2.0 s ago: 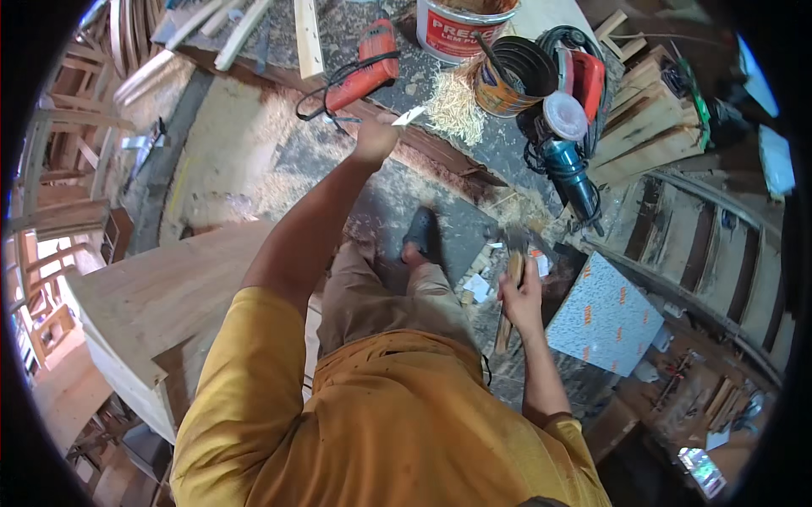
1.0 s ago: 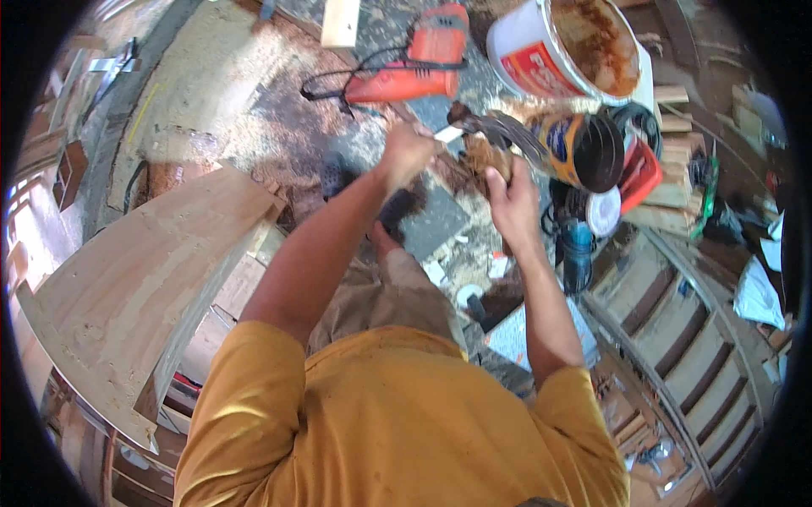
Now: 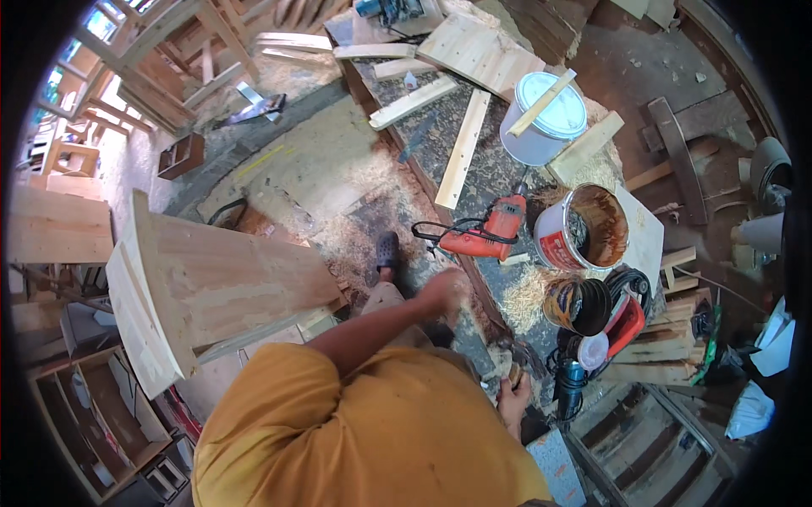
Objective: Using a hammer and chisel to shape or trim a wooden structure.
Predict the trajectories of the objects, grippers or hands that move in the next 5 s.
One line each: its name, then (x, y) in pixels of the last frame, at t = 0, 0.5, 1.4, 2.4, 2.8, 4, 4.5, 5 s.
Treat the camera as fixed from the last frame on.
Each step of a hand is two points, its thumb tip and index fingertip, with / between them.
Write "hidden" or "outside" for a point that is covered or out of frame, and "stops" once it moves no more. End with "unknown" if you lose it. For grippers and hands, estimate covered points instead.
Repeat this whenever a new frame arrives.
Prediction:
claw hammer with wooden handle: (513, 374) (491, 311) (406, 312) (219, 454) (232, 490) (167, 479) (159, 472) (158, 470)
flat dark steel chisel: (416, 137) (416, 137) (216, 439) (104, 383) (142, 363) (154, 395) (148, 377) (155, 378)
left hand: (464, 294)/(466, 282) (413, 169)/(410, 173) (231, 431)/(235, 418) (70, 389)/(66, 371) (76, 351)/(94, 369) (118, 413)/(131, 426) (116, 373)/(125, 387) (140, 376)/(148, 393)
right hand: (504, 377)/(509, 381) (477, 318)/(483, 320) (391, 324)/(394, 299) (213, 447)/(217, 436) (230, 485)/(236, 482) (169, 478)/(175, 483) (161, 472)/(166, 476) (160, 470)/(164, 474)

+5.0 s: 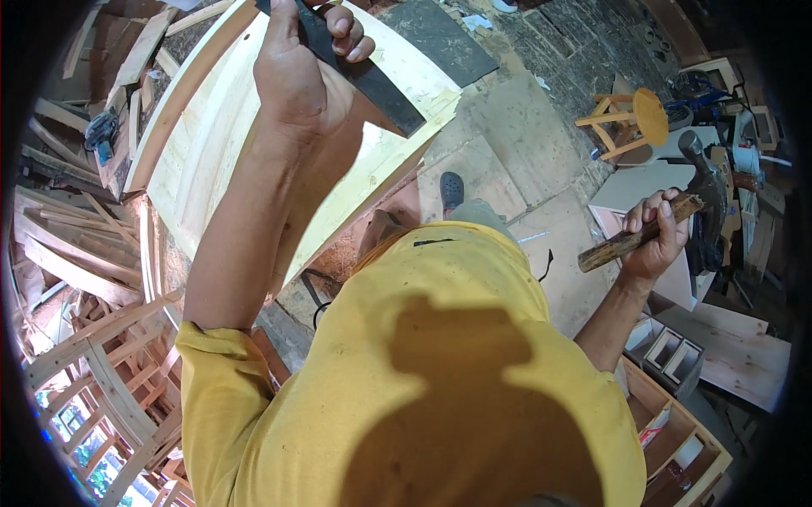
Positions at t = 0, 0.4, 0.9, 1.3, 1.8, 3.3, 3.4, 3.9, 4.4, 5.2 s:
claw hammer with wooden handle: (670, 213) (671, 214) (677, 209) (680, 223) (653, 243) (659, 239) (661, 238) (701, 211) (764, 193) (779, 223)
flat dark steel chisel: (345, 61) (352, 58) (378, 64) (354, 61) (316, 67) (363, 74) (370, 81) (405, 162) (419, 140) (436, 114)
left hand: (275, 1)/outside outside outside outside/(357, 12) outside/(278, 12) outside/(292, 7) outside/(310, 1) outside/(466, 40) (590, 129)/(575, 158) (545, 132)/(540, 110)
right hand: (666, 205)/(667, 191) (665, 205)/(666, 191) (668, 198)/(671, 177) (669, 211)/(675, 188) (644, 235)/(650, 216) (652, 229)/(656, 211) (654, 227)/(658, 205) (688, 187)/(691, 174) (747, 148)/(758, 137) unknown

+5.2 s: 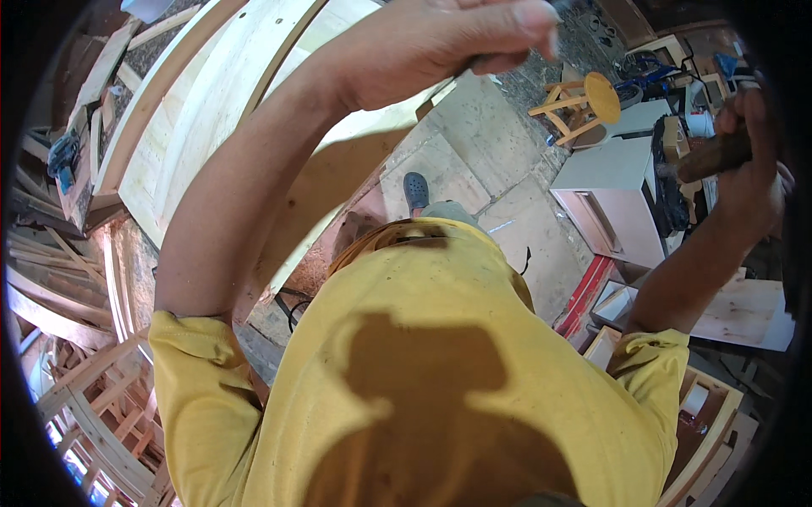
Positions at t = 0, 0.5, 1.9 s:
claw hammer with wooden handle: (742, 139) (690, 130) (665, 129)
flat dark steel chisel: (467, 63) (470, 9) (503, 27)
right hand: (741, 103)/(734, 83) (691, 97)/(692, 81) (671, 96)/(667, 81)

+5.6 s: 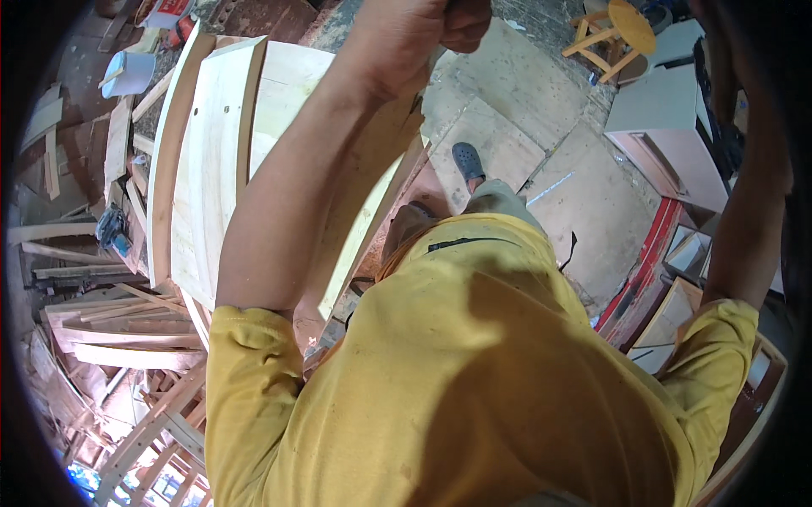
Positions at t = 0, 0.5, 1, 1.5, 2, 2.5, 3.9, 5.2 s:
claw hammer with wooden handle: hidden hidden (687, 42) outside hidden outside (566, 59) (514, 25)
flat dark steel chisel: (435, 53) (445, 1) (444, 14) outside (480, 3) outside (501, 55) (463, 33)
left hand: outside outside outside outside outside outside/(504, 3) (403, 49)/(370, 72) (464, 36)/(441, 55)

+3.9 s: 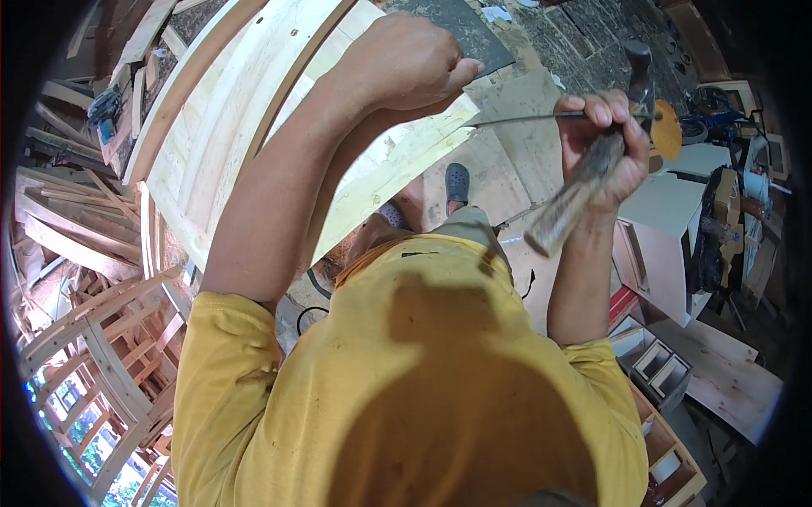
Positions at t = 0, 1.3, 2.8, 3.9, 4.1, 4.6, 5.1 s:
claw hammer with wooden handle: (609, 146) (580, 95) (662, 81) (419, 42) (372, 68) (381, 79) (381, 79)
flat dark steel chisel: (558, 115) (539, 82) (537, 86) (528, 85) (528, 85) (516, 87) (537, 104)
left hand: (475, 66)/(432, 70) (542, 87)/(509, 90) (534, 114)/(501, 116) (231, 284)/(223, 280) (241, 321)/(235, 321) (364, 243)/(352, 184) (352, 212)/(351, 145)
right hand: (634, 123)/(632, 109) (612, 58)/(609, 56) (636, 76)/(637, 77) (442, 44)/(403, 28) (403, 57)/(367, 47) (508, 99)/(521, 87) (500, 113)/(521, 107)

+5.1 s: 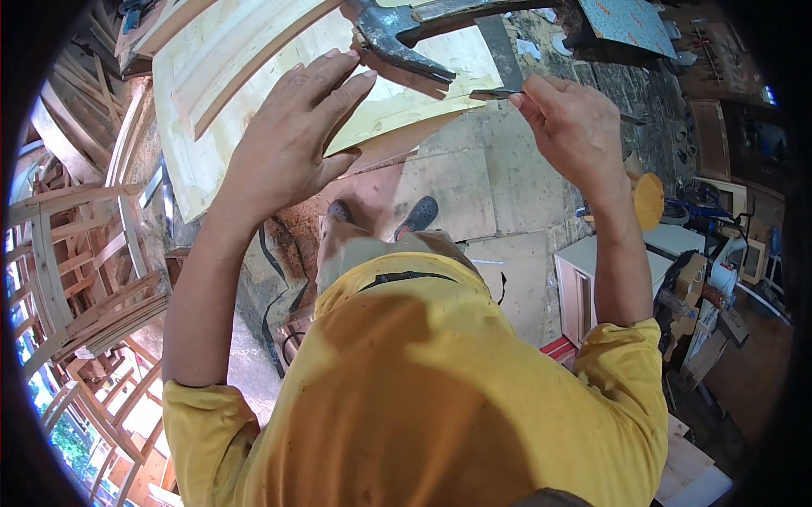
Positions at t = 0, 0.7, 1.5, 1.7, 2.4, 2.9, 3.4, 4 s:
claw hammer with wooden handle: (438, 18) (438, 18) (438, 18) (438, 18) (534, 13) (595, 189) (566, 206) (538, 201)
flat dark steel chisel: (552, 104) (569, 134) (371, 183) (315, 197) (142, 264) (207, 245) (201, 210) (202, 197)
left hand: (341, 146)/(372, 74) (372, 142)/(382, 81) (397, 317)/(414, 302) (261, 356)/(264, 335) (33, 282)/(38, 263) unknown
right hand: (516, 100)/(537, 103) (569, 134)/(573, 140) (385, 141)/(370, 164) (416, 99)/(420, 84) outside/(514, 4) (626, 136)/(585, 125) (590, 165)/(559, 156) (561, 157)/(526, 142)

